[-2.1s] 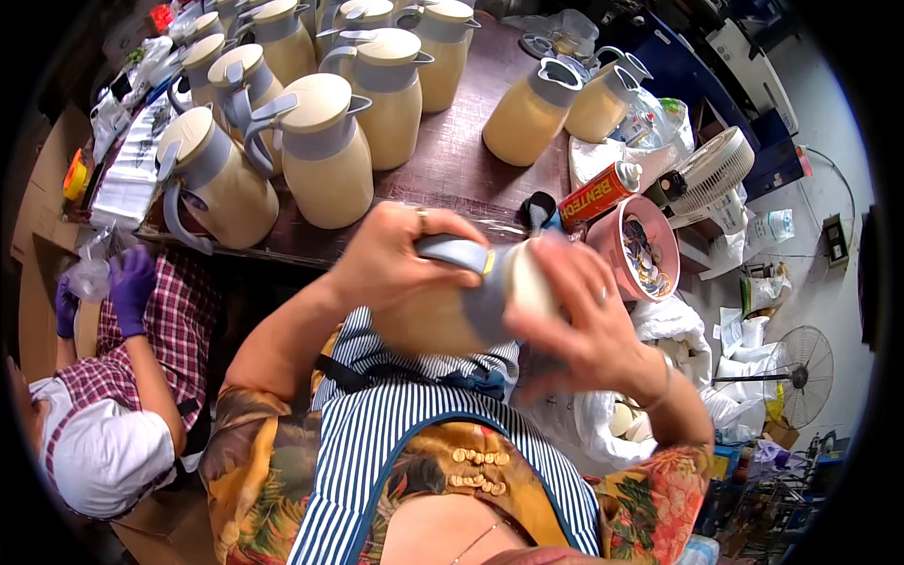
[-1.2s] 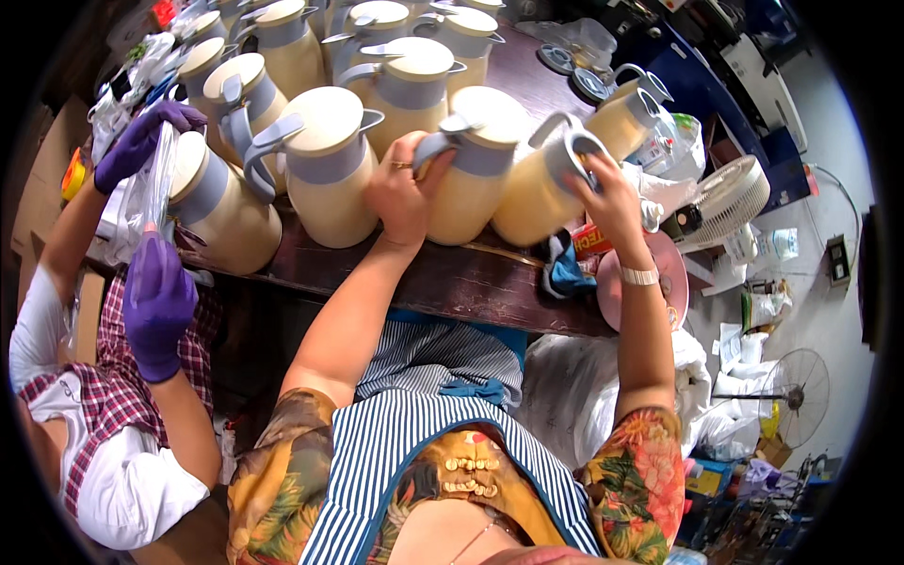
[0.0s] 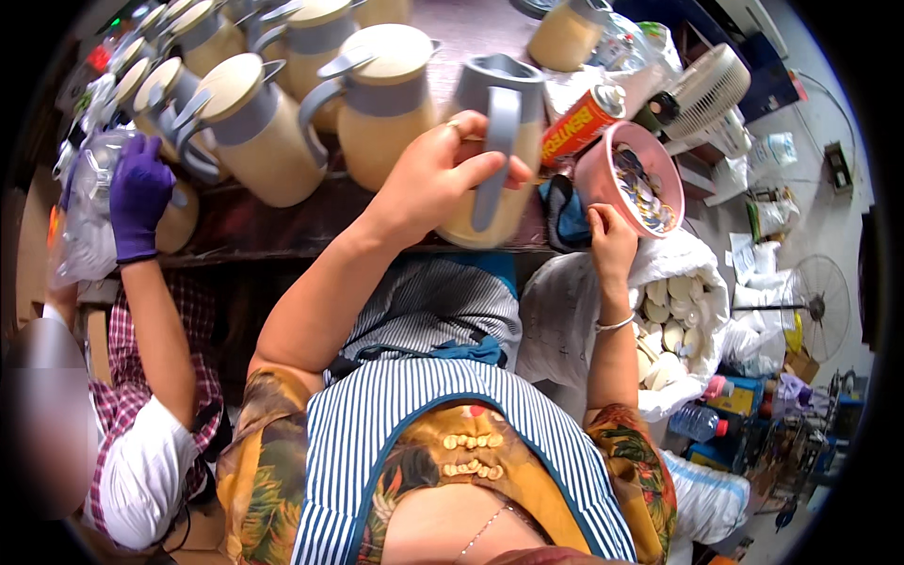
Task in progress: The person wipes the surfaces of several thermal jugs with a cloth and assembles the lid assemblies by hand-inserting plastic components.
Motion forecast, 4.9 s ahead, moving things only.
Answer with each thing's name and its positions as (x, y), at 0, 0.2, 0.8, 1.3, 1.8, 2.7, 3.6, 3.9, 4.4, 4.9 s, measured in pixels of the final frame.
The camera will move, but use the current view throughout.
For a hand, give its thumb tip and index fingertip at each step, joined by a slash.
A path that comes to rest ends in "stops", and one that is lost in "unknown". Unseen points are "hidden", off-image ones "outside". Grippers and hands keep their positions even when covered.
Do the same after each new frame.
cream thermal jug with grey handle: (492, 148) (495, 124) (510, 111) (519, 100) (519, 84) (521, 85) (521, 90) (530, 87) (530, 91) (531, 95)
dark grey and blue cloth: (562, 212) (562, 212) (562, 212) (538, 191) (500, 182) (501, 191) (511, 165) (506, 174) (496, 201) (505, 190)
left hand: (509, 155)/(516, 147) (512, 165)/(519, 152) (504, 167)/(508, 168) (527, 81)/(532, 92) (512, 58)/(518, 76) (521, 66)/(524, 88) (527, 74)/(528, 94) (538, 83)/(538, 105) unknown
right hand: (589, 208)/(591, 207) (579, 199)/(580, 192) (590, 252)/(591, 241) (555, 164)/(556, 156) (506, 141)/(504, 128) (516, 144)/(508, 134) (526, 143)/(517, 139) (500, 156)/(507, 142) (517, 157)/(518, 147) (527, 153)/(523, 147)

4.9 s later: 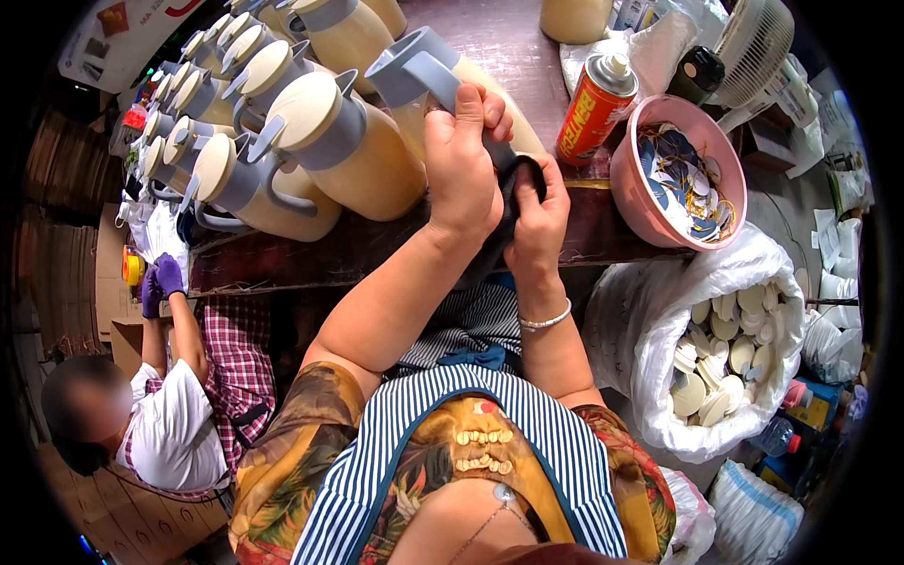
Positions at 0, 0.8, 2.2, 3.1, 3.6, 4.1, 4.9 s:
cream thermal jug with grey handle: (455, 113) (454, 124) (463, 138) (447, 142) (448, 142) (493, 150) (439, 202)
dark grey and blue cloth: (503, 212) (498, 236) (524, 218) (517, 209) (509, 245) (539, 245) (559, 213)
left hand: (465, 83)/(482, 107) (442, 71)/(465, 78) (467, 95)/(487, 111) (458, 102)/(479, 123) (451, 55)/(465, 64) (410, 175)/(439, 211) (399, 286)/(442, 300)
right hand: (518, 166)/(512, 160) (544, 166)/(523, 160) (537, 184)/(521, 182) (542, 162)/(518, 156) (551, 173)/(531, 177) (536, 194)/(552, 184) (658, 189)/(671, 181)

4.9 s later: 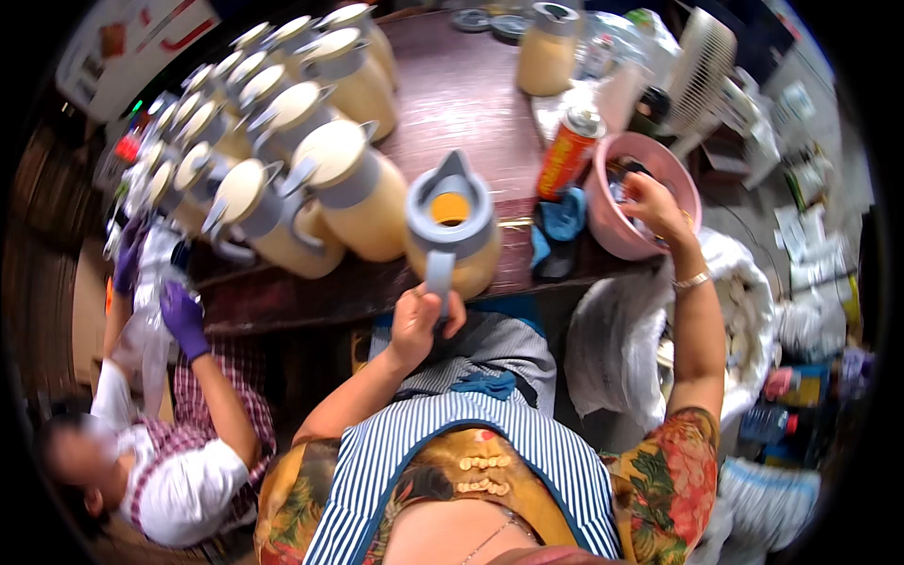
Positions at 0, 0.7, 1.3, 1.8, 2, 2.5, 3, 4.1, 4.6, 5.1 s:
cream thermal jug with grey handle: (452, 229) (446, 231) (446, 231) (446, 231) (446, 231) (446, 231) (446, 231) (436, 227) (442, 241) (439, 245)
round blue tag with gold string: hidden (454, 317) (423, 325) (440, 347) (449, 359) (465, 351) (473, 249) (427, 275) (464, 311) (470, 314)
left hand: (424, 298)/(454, 315) (464, 342)/(464, 285) (416, 309)/(428, 306) (433, 356)/(443, 335) (440, 375)/(441, 317) (378, 327)/(381, 338) (368, 237)/(380, 230) (451, 305)/(421, 263) (391, 273)/(431, 299) (419, 297)/(432, 300)
right hand: (623, 212)/(633, 203) (515, 327)/(534, 315) (672, 191)/(676, 181) (445, 354)/(459, 333) (446, 362)/(458, 356) (476, 353)/(479, 345) (477, 251)/(463, 235) (411, 271)/(419, 235) (456, 316)/(458, 300) (462, 319)/(466, 304)

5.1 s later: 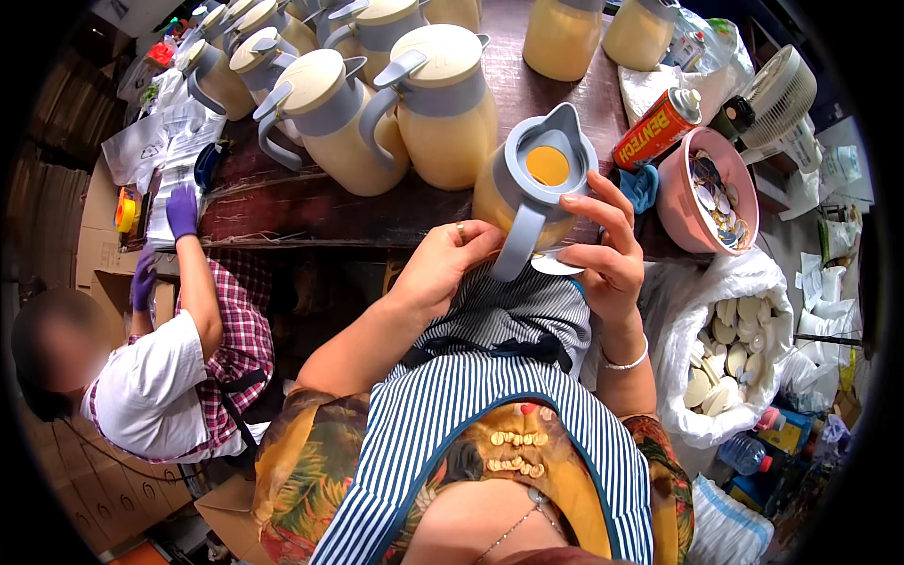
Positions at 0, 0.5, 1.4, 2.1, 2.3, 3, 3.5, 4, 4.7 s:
cream thermal jug with grey handle: (445, 109) (445, 109) (445, 109) (445, 109) (445, 109) (445, 109) (445, 109) (445, 109) (336, 137)
cream thermal jug with grey handle: (533, 184) (527, 180) (508, 171) (562, 213) (552, 222) (516, 261) (499, 354) (510, 241) (210, 192)
round blue tag with gold string: (555, 264) (590, 236) hidden hidden (547, 227) hidden hidden hidden hidden
cream jug lid with grey lever: hidden hidden hidden (729, 298) (650, 247) (620, 284) (567, 391) (537, 201) (171, 173)
left hand: (498, 234)/(509, 240) (439, 202)/(445, 172) (466, 211)/(442, 179) (522, 252)/(513, 232) (558, 279)/(562, 257) (581, 301)/(573, 263) (518, 329)/(526, 276) (523, 277)/(494, 239) (196, 209)/(190, 218)
right hand: (552, 267)/(561, 252) (569, 237)/(582, 229) (570, 241)/(600, 210) (750, 302)/(758, 263) (658, 282)/(682, 206) (615, 319)/(607, 248) (568, 446)/(536, 437) (595, 188)/(577, 110) (365, 182)/(389, 101)

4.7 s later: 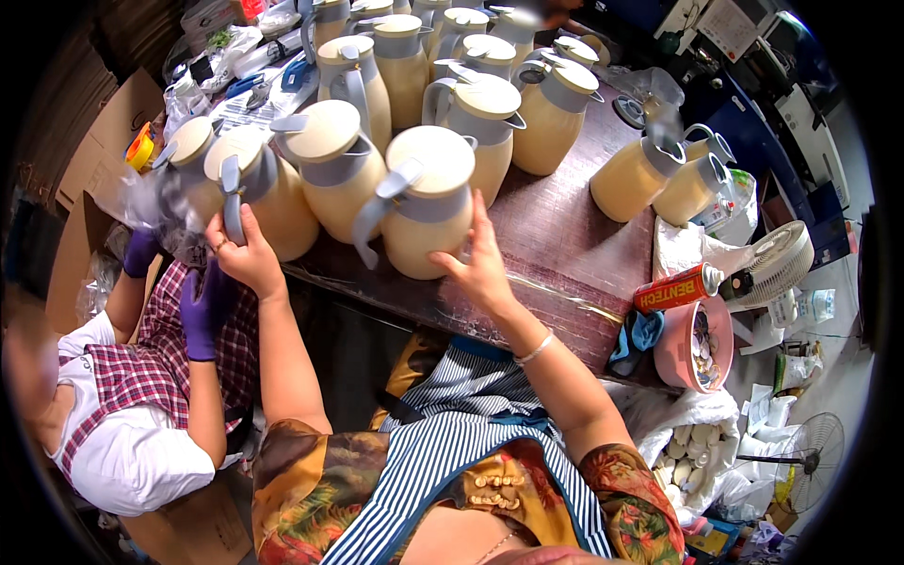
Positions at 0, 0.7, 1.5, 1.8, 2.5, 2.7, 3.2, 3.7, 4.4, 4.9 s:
cream thermal jug with grey handle: (427, 206) (326, 189) stops
cream thermal jug with grey handle: (266, 195) (241, 168) stops
lidless cream thermal jug: (636, 177) (636, 177) (636, 177) (636, 177) (589, 255) (588, 287) (594, 276) (572, 262) (559, 237) (554, 238)
cream thermal jug with grey handle: (551, 119) (549, 113) (510, 141) stops
cream thermal jug with grey handle: (573, 59) (573, 59) (554, 78) (526, 72) (533, 88) stops
dark grey and blue cloth: (634, 340) (634, 340) (634, 340) (634, 340) (634, 340) (634, 340) (634, 340) (634, 340) (632, 338) (639, 360)
left hand: (242, 205)/(228, 210) (373, 250)/(385, 235) (403, 344)/(393, 328) (331, 317)/(321, 314) (446, 408)/(461, 395) (485, 335)/(489, 305) (590, 315)/(594, 305) (604, 260)/(606, 269) (576, 299)/(576, 295) (657, 331)/(655, 312)
right hand: (429, 258)/(481, 191) (579, 127)/(578, 130) (547, 84)/(578, 76) (543, 92)/(547, 86) (643, 262)/(635, 239) (638, 301)/(628, 279) (622, 295)/(653, 249) (600, 300)/(622, 257) (637, 347)/(644, 342) (663, 330)/(670, 319)

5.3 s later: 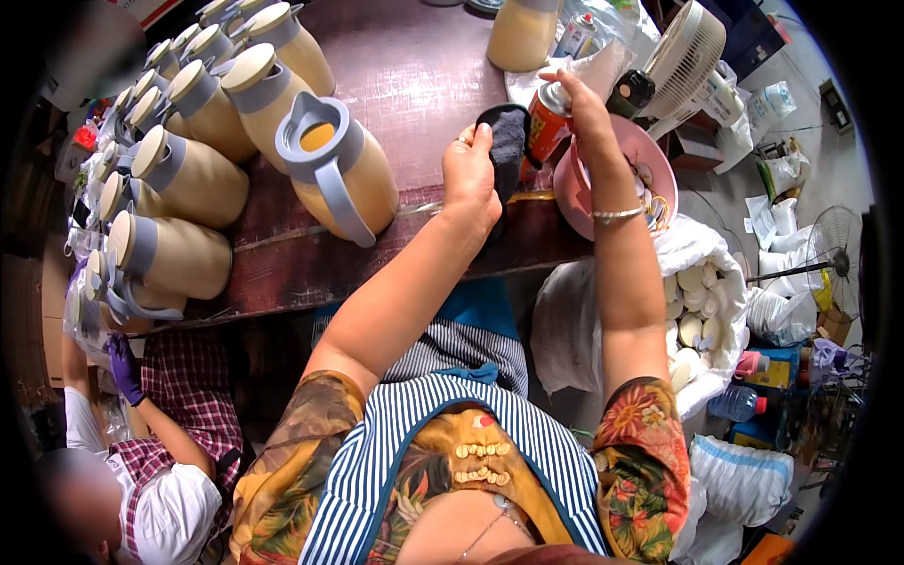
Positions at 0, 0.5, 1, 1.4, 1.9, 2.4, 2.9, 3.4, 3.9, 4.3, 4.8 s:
lidless cream thermal jug: (340, 172) (340, 172) (340, 172) (340, 172) (340, 172) (340, 172) (340, 172) (340, 172) (329, 186) (337, 187) (317, 182)
dark grey and blue cloth: (504, 148) (523, 99) (492, 123) (494, 124) (499, 129) (503, 133) (478, 132) (442, 296) (376, 229) (378, 232) (374, 274)
left hand: (481, 122)/(494, 121) (515, 84)/(532, 80) (545, 78)/(550, 80) (540, 81)/(550, 77) (554, 82)/(552, 75) (560, 83)/(558, 78) (467, 111)/(485, 110) (393, 291)/(384, 275) (323, 150)/(356, 161) (311, 146)/(341, 154) (323, 178)/(354, 184)
right hand: (562, 72)/(545, 76) (573, 75)/(550, 81) (561, 73)/(554, 76) (582, 70)/(555, 71) (569, 77)/(558, 74) (571, 78)/(560, 75) (555, 117)/(576, 92) (449, 261)/(444, 264) (383, 241)/(375, 224) (390, 238)/(373, 224) (367, 235)/(358, 238)

